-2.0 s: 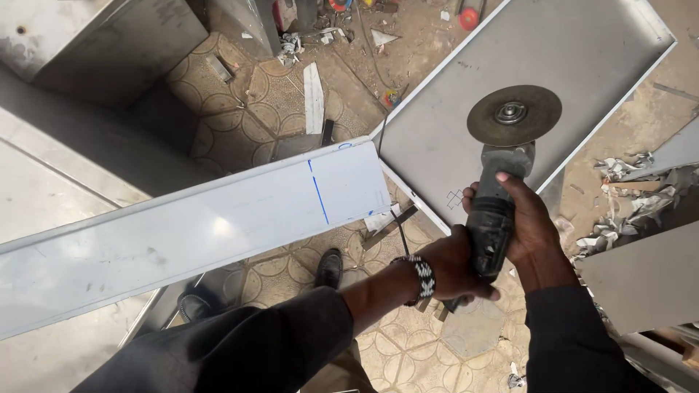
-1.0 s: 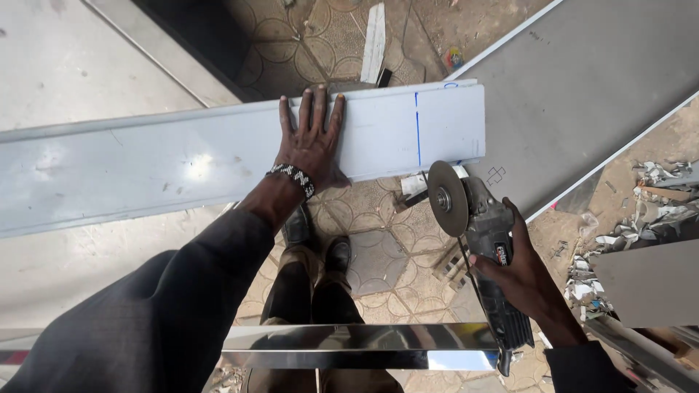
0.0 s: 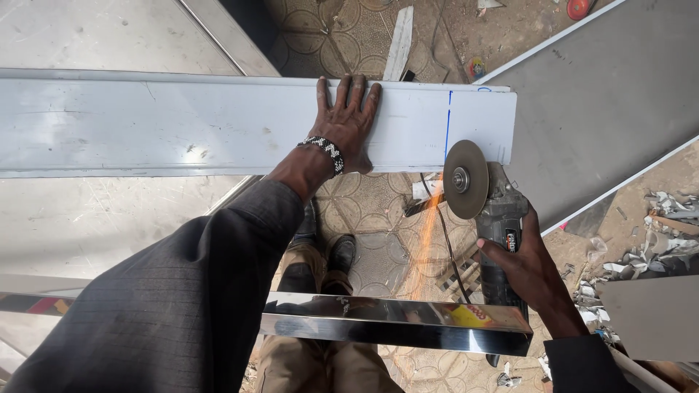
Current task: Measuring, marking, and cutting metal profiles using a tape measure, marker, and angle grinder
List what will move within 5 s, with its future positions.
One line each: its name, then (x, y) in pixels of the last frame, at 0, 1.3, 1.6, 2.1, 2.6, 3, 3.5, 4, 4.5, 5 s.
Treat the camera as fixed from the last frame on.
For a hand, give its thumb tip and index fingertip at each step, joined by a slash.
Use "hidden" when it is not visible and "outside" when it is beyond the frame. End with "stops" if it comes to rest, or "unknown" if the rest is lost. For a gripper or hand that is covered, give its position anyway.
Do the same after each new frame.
black angle grinder: (499, 235) (478, 243) (478, 246) (479, 237) (470, 240) (497, 239) (481, 265) (476, 267) (469, 262) (489, 233)
long metal channel profile: (253, 126) (203, 128) (195, 126) (175, 123) (170, 128) (177, 113) (217, 121) (214, 122) (201, 121) (188, 110)
left hand: (368, 175)/(376, 87) (364, 173)/(376, 88) (365, 174)/(376, 89) (363, 175)/(375, 88) (365, 175)/(374, 87) (361, 185)/(380, 100) stops
right hand: (485, 239)/(509, 192) (465, 253)/(494, 219) (464, 254)/(491, 219) (464, 251)/(492, 212) (457, 251)/(487, 214) (480, 248)/(509, 206) (464, 276)/(493, 240) (456, 273)/(485, 242) (451, 272)/(486, 235) (472, 242)/(504, 200)

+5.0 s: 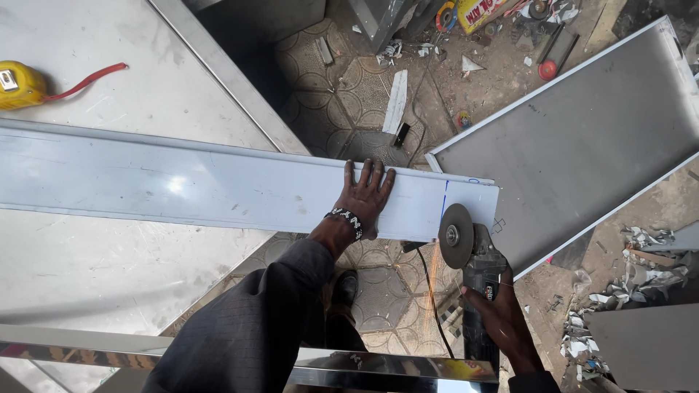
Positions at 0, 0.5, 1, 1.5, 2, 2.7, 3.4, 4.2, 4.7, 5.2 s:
black angle grinder: (479, 282) (478, 292) (486, 276) (487, 275) (490, 270) (486, 273) (490, 255) (493, 229) (492, 220) (488, 241)
long metal channel profile: (247, 189) (246, 190) (246, 190) (250, 186) (240, 187) (244, 187) (238, 191) (234, 186) (228, 188) (224, 187)
left hand: (371, 239)/(392, 171) (375, 234)/(392, 168) (379, 235)/(394, 167) (379, 230)/(396, 167) (380, 210)/(395, 165) (383, 200)/(396, 164) (380, 209)/(395, 161) stops
right hand: (467, 290)/(490, 254) (464, 298)/(487, 272) (471, 282)/(493, 250) (473, 283)/(492, 252) (477, 275)/(498, 244) (474, 279)/(493, 249) (477, 259)/(494, 226) (479, 232)/(499, 208) (479, 222)/(498, 203) (475, 246)/(494, 218)

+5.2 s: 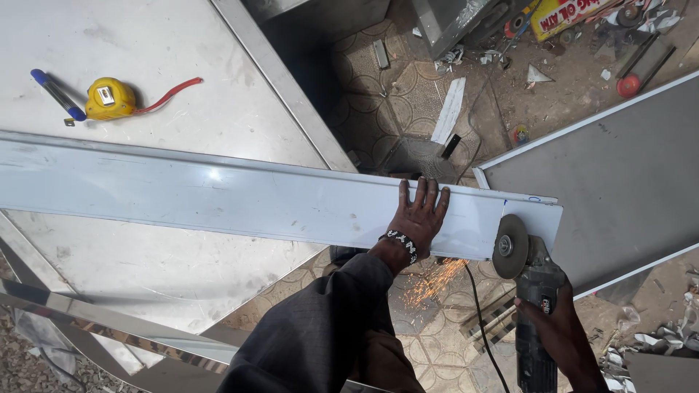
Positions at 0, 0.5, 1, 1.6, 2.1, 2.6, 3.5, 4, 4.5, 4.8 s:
black angle grinder: (535, 295) (542, 278) (539, 281) (541, 275) (539, 263) (544, 263) (540, 265) (542, 258) (563, 253) (560, 272)
long metal channel profile: (277, 202) (274, 205) (268, 200) (272, 204) (273, 200) (271, 207) (270, 207) (265, 207) (254, 196) (267, 194)
left hand: (425, 237)/(444, 190) (425, 234)/(442, 187) (426, 234)/(443, 191) (422, 234)/(442, 189) (423, 236)/(442, 187) (422, 246)/(442, 191) (420, 252)/(441, 191) (419, 246)/(441, 188) (413, 228)/(435, 181) (412, 225)/(433, 180)
right hand: (520, 299)/(544, 269) (526, 282)/(555, 253) (524, 283)/(551, 254) (525, 278)/(551, 245) (525, 271)/(549, 238) (530, 267)/(555, 231) (526, 270)/(545, 239) (526, 261)/(546, 230) (554, 257)/(560, 235) (544, 274)/(578, 232)

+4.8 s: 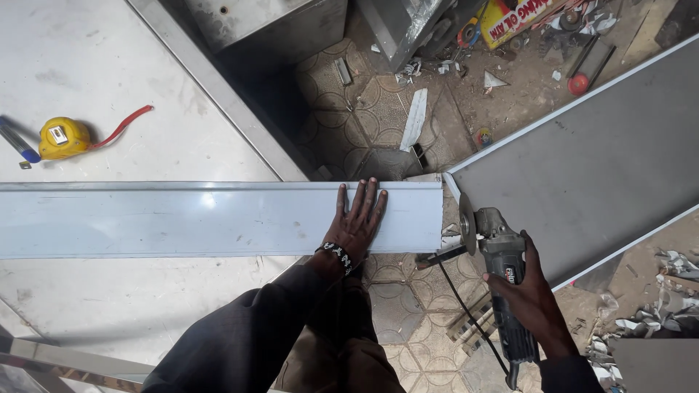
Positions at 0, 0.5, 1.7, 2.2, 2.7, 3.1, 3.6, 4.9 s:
black angle grinder: (503, 271) (469, 290) (507, 294) (468, 233) (468, 246) (461, 220) (486, 230) (472, 230)
long metal channel profile: (222, 219) (207, 223) (217, 189) (238, 181) (232, 177) (231, 179) (236, 181) (218, 187)
left hand: (370, 236)/(384, 192) (367, 249)/(377, 192) (340, 174)/(334, 168) (350, 169)/(337, 156) (347, 164)/(333, 146) (347, 165)/(338, 141) (348, 162)/(345, 144) (340, 165)/(342, 153)
right hand: (488, 274)/(518, 230) (460, 302)/(495, 266) (489, 302)/(533, 260) (455, 241)/(498, 201) (458, 271)/(489, 226) (454, 248)/(483, 200) (481, 258)/(510, 214) (478, 245)/(489, 218)

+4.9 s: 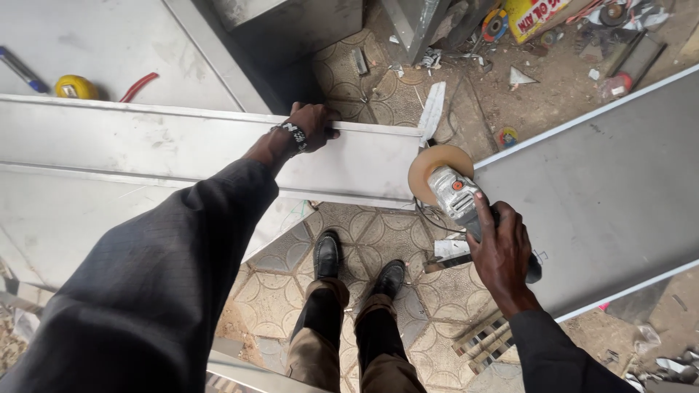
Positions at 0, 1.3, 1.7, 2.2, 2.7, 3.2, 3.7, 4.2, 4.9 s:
black angle grinder: (464, 207) (470, 263) (473, 263) (465, 264) (458, 286) (461, 272) (456, 257) (452, 252) (444, 246)
long metal channel profile: (210, 148) (150, 169) (220, 170) (219, 168) (226, 151) (233, 150) (236, 149) (233, 149) (211, 152)
left hand: (336, 138)/(339, 127) (334, 172)/(336, 141) (335, 166)/(329, 143) (334, 160)/(327, 138) (335, 142)/(328, 121) (342, 148)/(333, 122) (343, 149)/(331, 123) (344, 147)/(332, 123) (342, 145)/(336, 119)
right hand: (473, 227)/(481, 192) (460, 296)/(490, 228) (463, 285)/(494, 223) (458, 285)/(483, 224) (442, 280)/(481, 241) (453, 270)/(479, 227) (446, 258)/(474, 214) (441, 252)/(471, 210) (435, 245)/(466, 204)

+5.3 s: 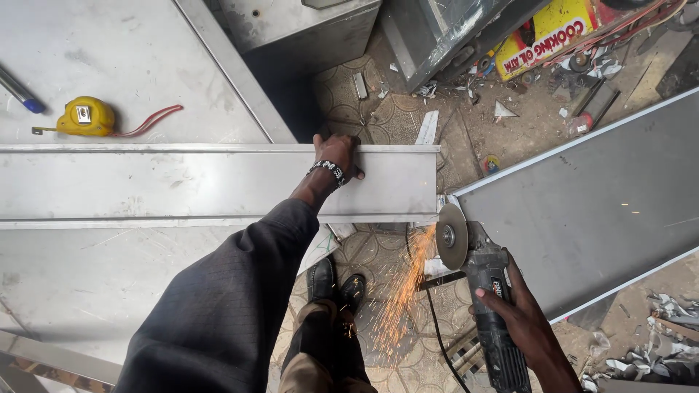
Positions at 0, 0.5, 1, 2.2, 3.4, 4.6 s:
black angle grinder: (487, 286) (486, 282) (476, 291) (473, 213) (479, 205) (481, 252)
right hand: (482, 287)/(504, 248) (478, 283)/(492, 241) (471, 289)/(493, 249) (462, 226)/(500, 177) (483, 239)/(499, 177) (474, 280)/(503, 227)

